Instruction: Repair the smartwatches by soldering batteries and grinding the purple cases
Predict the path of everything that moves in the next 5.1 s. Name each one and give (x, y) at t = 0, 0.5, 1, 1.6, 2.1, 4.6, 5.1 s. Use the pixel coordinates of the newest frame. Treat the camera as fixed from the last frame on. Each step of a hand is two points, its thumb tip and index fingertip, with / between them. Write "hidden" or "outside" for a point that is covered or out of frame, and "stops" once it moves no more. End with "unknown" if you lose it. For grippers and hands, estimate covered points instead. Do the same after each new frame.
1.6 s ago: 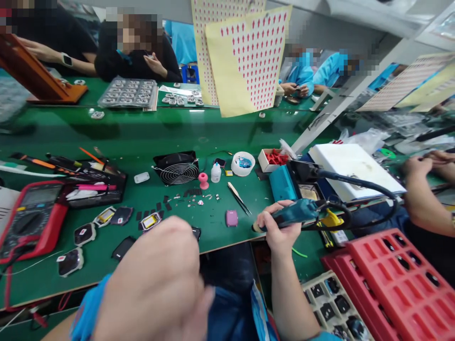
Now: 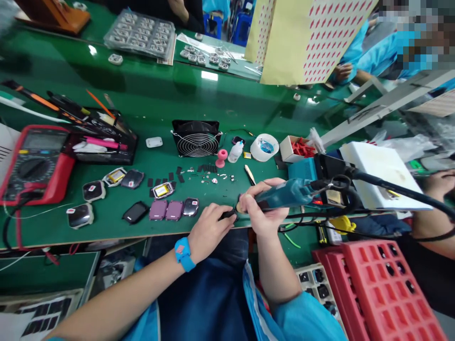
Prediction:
teal electric screwdriver: (286, 194) hidden hidden (286, 196) (320, 206) (285, 195) (288, 192)
left hand: (232, 222)/(236, 218) (232, 224)/(237, 221) (232, 225)/(238, 220) (234, 220)/(235, 221) (226, 200)/(232, 200) (230, 211)/(233, 211) unknown

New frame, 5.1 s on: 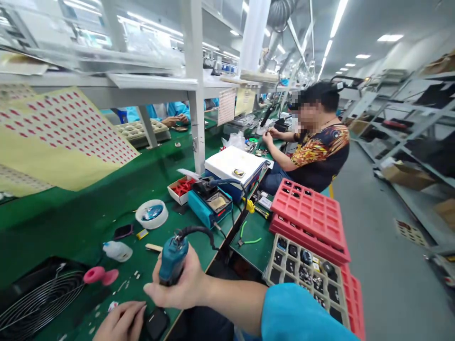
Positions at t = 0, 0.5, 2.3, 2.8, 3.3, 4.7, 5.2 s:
teal electric screwdriver: (173, 260) (172, 260) hidden (176, 275) (175, 278) (187, 273) (185, 274)
black smartwatch case: (157, 334) (158, 330) (165, 328) (166, 330) (160, 331) (152, 340) outside
right hand: (121, 313)/(159, 266) (143, 307)/(164, 265) unknown

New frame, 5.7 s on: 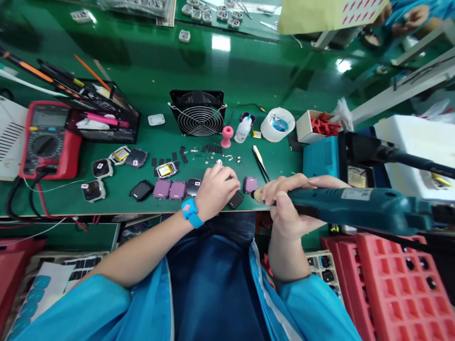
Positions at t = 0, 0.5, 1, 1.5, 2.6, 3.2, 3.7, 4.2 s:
teal electric screwdriver: (348, 207) (354, 219) (335, 212) (319, 203) (273, 196) (268, 197) (313, 201) (296, 192)
black smartwatch case: (235, 200) (244, 197) (263, 195) hidden hidden hidden hidden hidden
purple smartwatch case: (193, 188) (193, 188) (196, 191) (226, 198) (226, 202) stops
left hand: (239, 186)/(237, 189) (242, 206)/(251, 195) (197, 194)/(206, 184) (223, 200)/(237, 190) (227, 209)/(231, 207) (229, 213)/(231, 209) (232, 190)/(233, 191) (229, 211)/(234, 202)
right hand: (277, 192)/(292, 188) (294, 201)/(332, 198) (274, 199)/(308, 194) (265, 194)/(296, 187) (223, 197)/(243, 183) (227, 197)/(245, 184) (248, 190)/(280, 180) (246, 186)/(272, 178)

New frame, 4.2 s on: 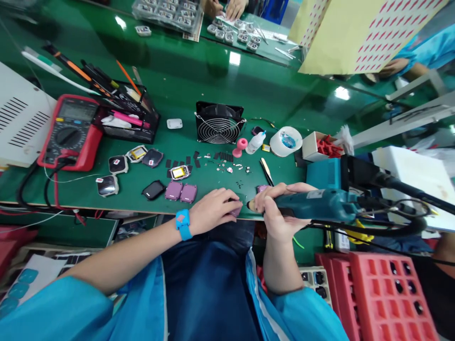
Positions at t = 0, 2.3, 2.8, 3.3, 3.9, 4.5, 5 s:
teal electric screwdriver: (311, 206) (297, 195) (299, 194) (301, 194) (324, 203) (303, 193) (291, 188)
purple smartwatch case: (235, 209) (237, 207) (237, 209) (236, 209) (236, 208) (236, 204) (246, 203)
left hand: (236, 217)/(241, 209) (241, 219)/(240, 211) (241, 219)/(240, 211) (241, 208)/(241, 208) (229, 194)/(246, 196) (234, 206)/(243, 201) (244, 209)/(255, 208)
right hand: (263, 195)/(289, 190) (248, 196)/(268, 187) unknown

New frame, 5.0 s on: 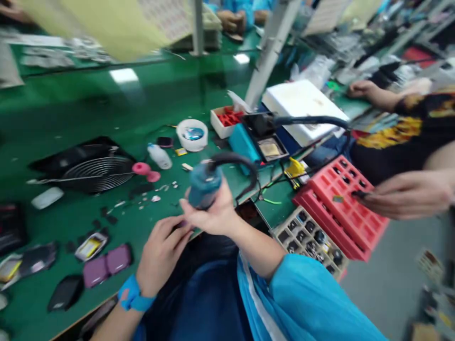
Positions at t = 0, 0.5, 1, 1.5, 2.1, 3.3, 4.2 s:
teal electric screwdriver: (204, 186) (201, 187) (195, 194) (192, 183) (188, 189) (176, 220) (204, 196)
left hand: (187, 231)/(195, 223) (187, 231)/(191, 230) (186, 231)/(191, 229) (189, 232)/(195, 227) (192, 232)/(198, 224) (190, 230)/(197, 226) (184, 212)/(186, 214)
right hand: (170, 205)/(182, 182) (164, 208)/(176, 189) (153, 224)/(168, 211) (153, 217)/(173, 195) (158, 221)/(171, 199) (161, 218)/(173, 225) (164, 214)/(181, 195)

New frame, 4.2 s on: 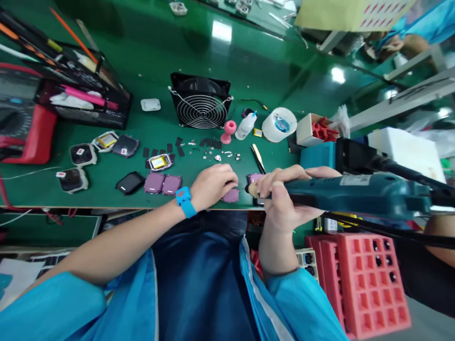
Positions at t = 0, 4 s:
teal electric screwdriver: (348, 193) (337, 231)
purple smartwatch case: (230, 195) (243, 191)
left hand: (234, 183)/(234, 186) (245, 201)/(246, 193)
right hand: (272, 180)/(304, 176) (274, 208)/(310, 205)

